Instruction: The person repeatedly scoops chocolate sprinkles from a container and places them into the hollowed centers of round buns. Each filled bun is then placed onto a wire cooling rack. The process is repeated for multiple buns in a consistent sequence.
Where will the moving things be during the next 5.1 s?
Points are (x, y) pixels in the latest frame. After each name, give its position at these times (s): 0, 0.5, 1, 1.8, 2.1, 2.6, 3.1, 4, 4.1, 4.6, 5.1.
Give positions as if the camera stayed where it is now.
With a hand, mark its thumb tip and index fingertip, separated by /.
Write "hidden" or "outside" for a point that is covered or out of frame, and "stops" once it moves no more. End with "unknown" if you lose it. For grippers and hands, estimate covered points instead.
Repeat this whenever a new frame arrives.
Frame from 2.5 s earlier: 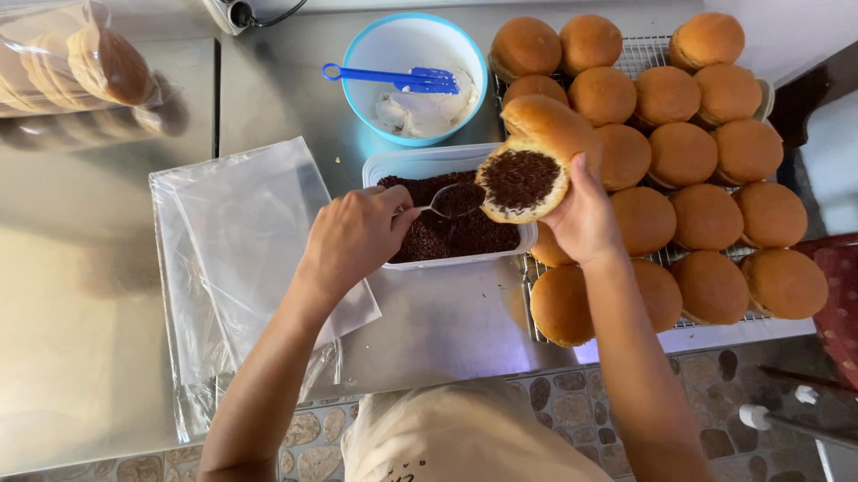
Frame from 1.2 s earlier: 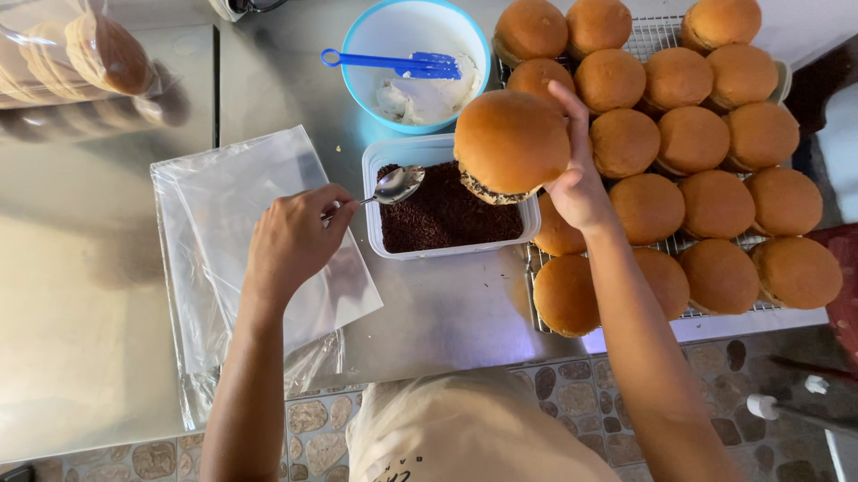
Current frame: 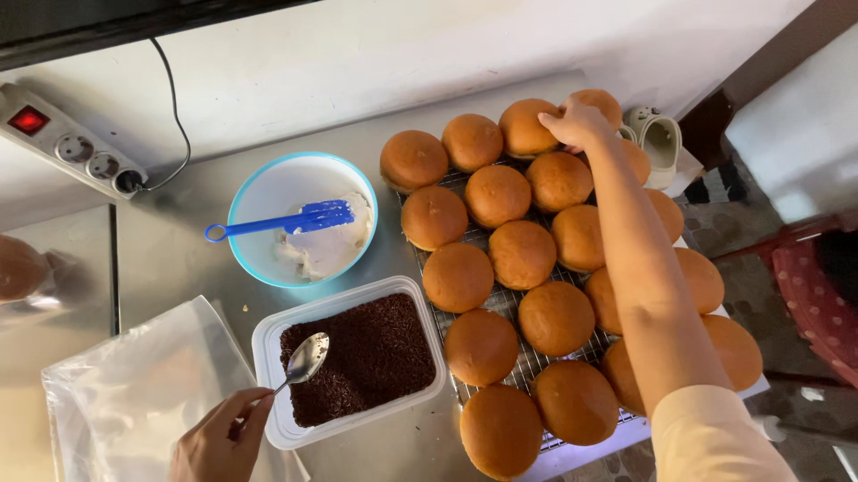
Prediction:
metal spoon: (300, 366) (305, 365) (328, 342) (336, 384) (334, 370) (362, 379) (337, 365) (280, 379) (273, 379) (272, 376) (291, 370)
round golden bun: (559, 179) (558, 181) (544, 240) (458, 310) (389, 323) (430, 309) (376, 316) (372, 345) (376, 343) (408, 300) (573, 173)
left hand: (269, 405)/(271, 400) (272, 404)/(276, 399) (299, 361)/(292, 365) (305, 400)/(303, 399) (292, 393)/(291, 390) (339, 391)/(341, 389) (296, 393)/(293, 390) (247, 412)/(246, 409) (236, 415)/(238, 411) (236, 413)/(235, 407) (255, 409)/(253, 406)
right hand: (540, 114)/(564, 106) (558, 202)/(585, 162) (577, 274)/(544, 236) (494, 307)/(485, 273) (426, 315)/(406, 295) (478, 303)/(442, 276) (418, 310)/(394, 285) (395, 388)/(390, 293) (400, 390)/(394, 291) (438, 266)/(439, 259) (589, 152)/(605, 151)

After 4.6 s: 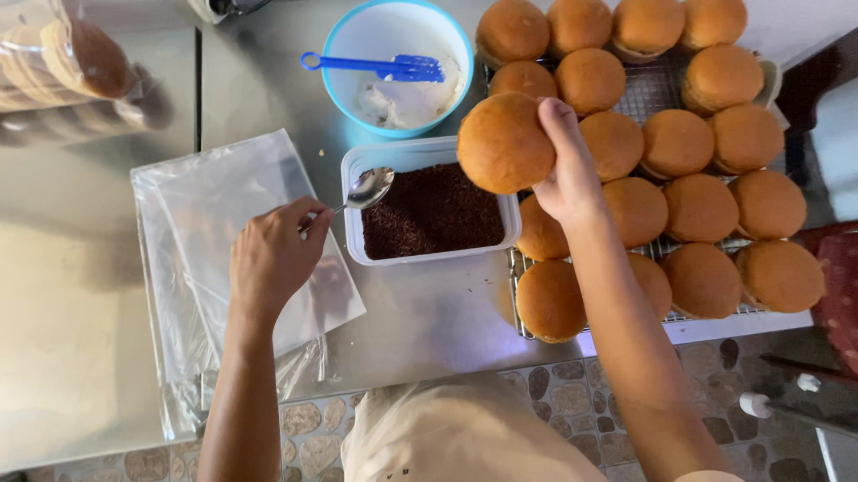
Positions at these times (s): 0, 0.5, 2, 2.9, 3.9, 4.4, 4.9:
metal spoon: (361, 194) (372, 200) (410, 186) (411, 208) (435, 204) (436, 183) (387, 195)
round golden bun: (507, 142) (687, 61) (661, 82) stops
round golden bun: (677, 142) (677, 142) (712, 132) (540, 159) (540, 140) (474, 142) (485, 142)
left hand: (327, 216)/(323, 216) (339, 223)/(333, 225) (381, 201)/(370, 203) (385, 207)/(374, 214) (399, 210)/(393, 213) (392, 202)/(389, 205) (348, 211)/(346, 211)
right hand: (550, 105)/(544, 107) (714, 37)/(727, 44) (733, 174)/(706, 131) (589, 158)/(579, 131) (589, 142)/(586, 113) (535, 132)/(492, 115) (521, 179)/(522, 99)

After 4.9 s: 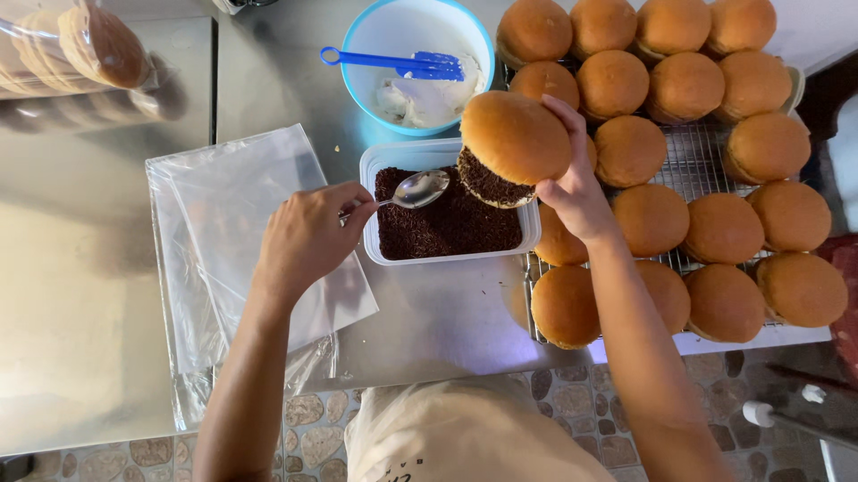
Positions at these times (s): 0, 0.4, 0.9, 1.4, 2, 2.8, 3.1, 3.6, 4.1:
metal spoon: (409, 194) (395, 194) (396, 193) (402, 191) (416, 189) (426, 181) (455, 229) (436, 205) (423, 174)
round golden bun: (513, 145) (523, 140) (695, 102) (699, 153) (706, 156) stops
round golden bun: (724, 228) (724, 228) (724, 228) (724, 228) (720, 223) (659, 182) (588, 177) (554, 170) (507, 166)
left hand: (369, 209)/(366, 209) (356, 210)/(354, 212) (355, 214)/(356, 212) (364, 209)/(359, 214) (380, 207)/(374, 211) (398, 195)/(391, 195) (441, 227)/(443, 230) (403, 206)/(397, 211) (390, 183)/(386, 189)
right hand: (550, 184)/(553, 101) (584, 178)/(576, 83) (752, 97)/(738, 79) (730, 141)/(746, 141) (707, 244)/(765, 210) (714, 205)/(674, 168) (653, 184)/(597, 163) (592, 171)/(599, 127) (560, 161)/(537, 140)

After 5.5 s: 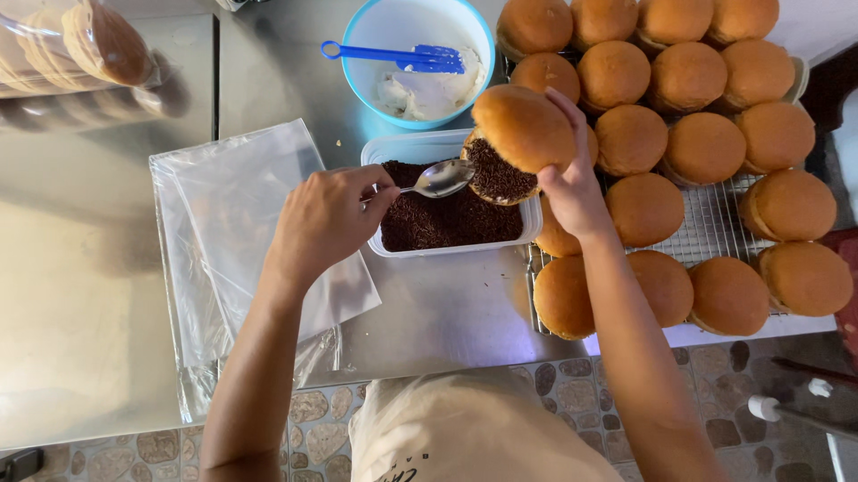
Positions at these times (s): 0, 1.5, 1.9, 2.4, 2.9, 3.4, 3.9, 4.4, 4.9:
metal spoon: (433, 182) (419, 170) (429, 170) (451, 193) (445, 211) (463, 144) (460, 215) (460, 155) (424, 180)
round golden bun: (520, 141) (724, 215) stops
round golden bun: (728, 296) (728, 296) (734, 287) (736, 206) (584, 164) (498, 155) (573, 140) (500, 141) (509, 147)
left hand: (389, 195)/(387, 194) (383, 187)/(376, 188) (394, 185)/(390, 185) (420, 203)/(425, 212) (425, 211)/(420, 215) (417, 160)/(413, 164) (436, 216)/(432, 220) (416, 178)/(410, 176) (384, 196)/(376, 193)
right hand: (555, 169)/(551, 94) (833, 246)/(843, 259) (763, 291)/(787, 313) (758, 258)/(739, 196) (657, 165)/(601, 142) (558, 155)/(525, 133) (636, 146)/(604, 118) (557, 138)/(528, 118) (556, 156)/(541, 103)

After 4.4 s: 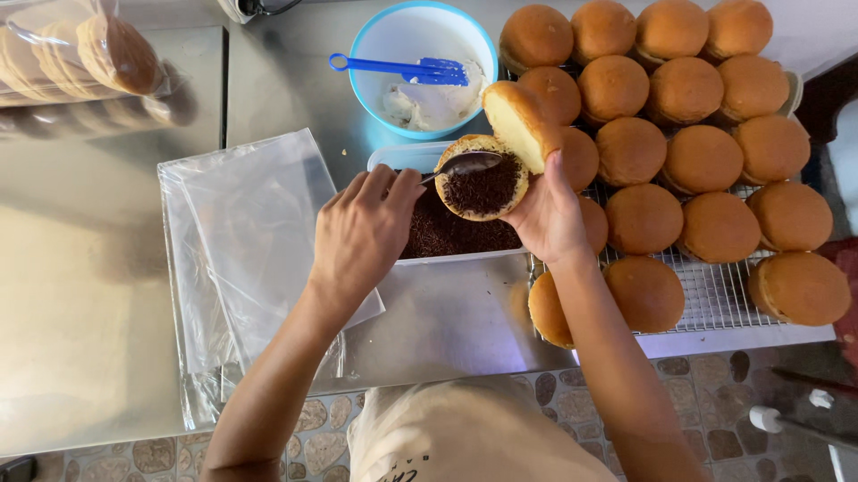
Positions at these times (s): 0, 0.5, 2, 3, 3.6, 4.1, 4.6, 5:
metal spoon: (460, 166) (425, 190) (526, 137) (448, 186) (444, 207) (426, 137) (454, 211) (461, 173)
round golden bun: (499, 153) (508, 158) (735, 296) stops
round golden bun: (648, 293) (648, 293) (648, 293) (648, 165) (552, 152) (494, 151) (566, 145) (500, 146)
left hand: (417, 188)/(411, 187) (386, 206)/(378, 203) (483, 149)/(482, 149) (415, 191)/(414, 195) (415, 203)/(408, 210) (380, 161)/(380, 159) (417, 213)/(412, 219) (419, 194)/(414, 195)
right hand: (554, 150)/(526, 130) (553, 167)/(538, 116) (782, 308)/(807, 334) (695, 202)/(642, 161) (602, 145)/(568, 128) (553, 134)/(500, 128) (617, 143)/(596, 118) (559, 134)/(510, 122)

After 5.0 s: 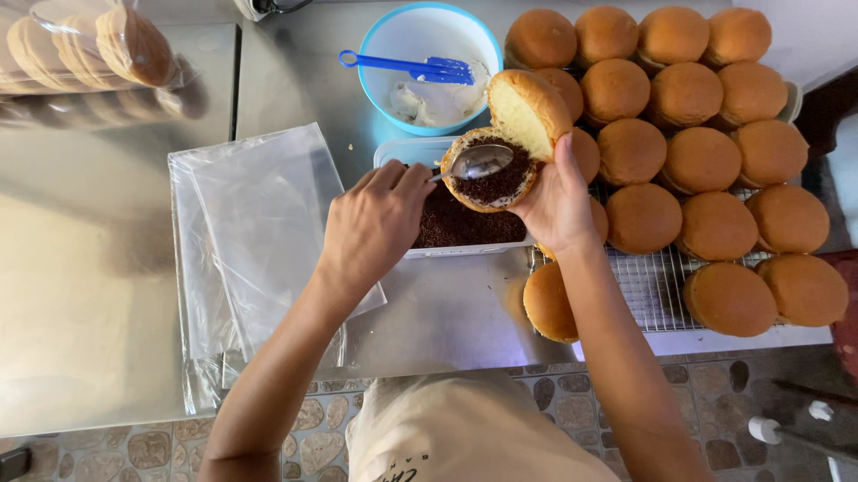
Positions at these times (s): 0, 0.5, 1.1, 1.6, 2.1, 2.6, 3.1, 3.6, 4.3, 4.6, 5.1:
metal spoon: (469, 165) (435, 176) (397, 179) (415, 175) (434, 178) (422, 177) (414, 175) (421, 175) (459, 217) (454, 214) (447, 171)
round golden bun: (507, 142) (521, 146) (523, 158) (689, 233) (658, 286) stops
round golden bun: (643, 218) (643, 218) (643, 218) (643, 218) (643, 218) (643, 218) (643, 218) (651, 199) (582, 150) (571, 147) (481, 160)
left hand: (428, 184)/(423, 185) (392, 191)/(390, 187) (358, 196)/(358, 199) (378, 191)/(374, 191) (398, 189)/(394, 191) (385, 194)/(381, 195) (378, 193)/(375, 196) (384, 194)/(381, 194) (451, 216)/(449, 217) (431, 210)/(427, 213) (408, 177)/(401, 183)
right hand: (565, 130)/(517, 119) (571, 153)/(542, 121) (550, 166)/(609, 91) (735, 250)/(722, 219) (684, 296)/(700, 298) (788, 343)/(805, 345) (676, 225)/(712, 209) (641, 208)/(700, 172) (641, 162)/(592, 141) (646, 142)/(576, 136) (523, 144)/(504, 132)

